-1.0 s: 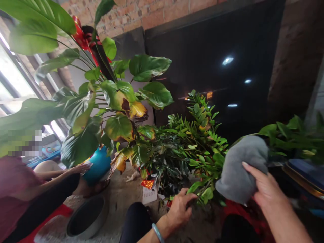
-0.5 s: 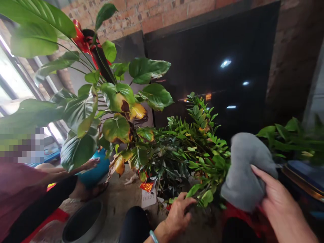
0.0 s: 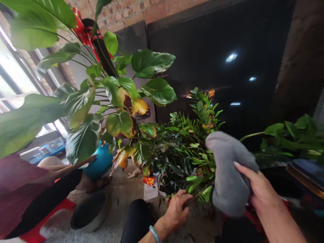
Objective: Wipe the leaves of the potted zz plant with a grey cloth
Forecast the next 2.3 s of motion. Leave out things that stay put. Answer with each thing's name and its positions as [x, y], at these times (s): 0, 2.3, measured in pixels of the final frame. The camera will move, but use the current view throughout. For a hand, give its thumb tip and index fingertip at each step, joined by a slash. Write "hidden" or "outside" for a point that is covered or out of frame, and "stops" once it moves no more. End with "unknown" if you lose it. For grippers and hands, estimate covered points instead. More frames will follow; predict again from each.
grey cloth: [231, 173] [183, 201]
left hand: [185, 212]/[194, 200] [106, 205]/[102, 224]
right hand: [229, 165]/[229, 162] [181, 184]/[181, 183]

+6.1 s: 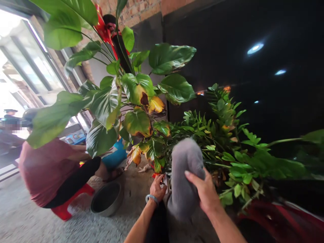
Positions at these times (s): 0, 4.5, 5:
grey cloth: [186, 177] [164, 191] [169, 188]
right hand: [185, 172]/[187, 166] [162, 175]/[163, 171] [167, 175]/[168, 169]

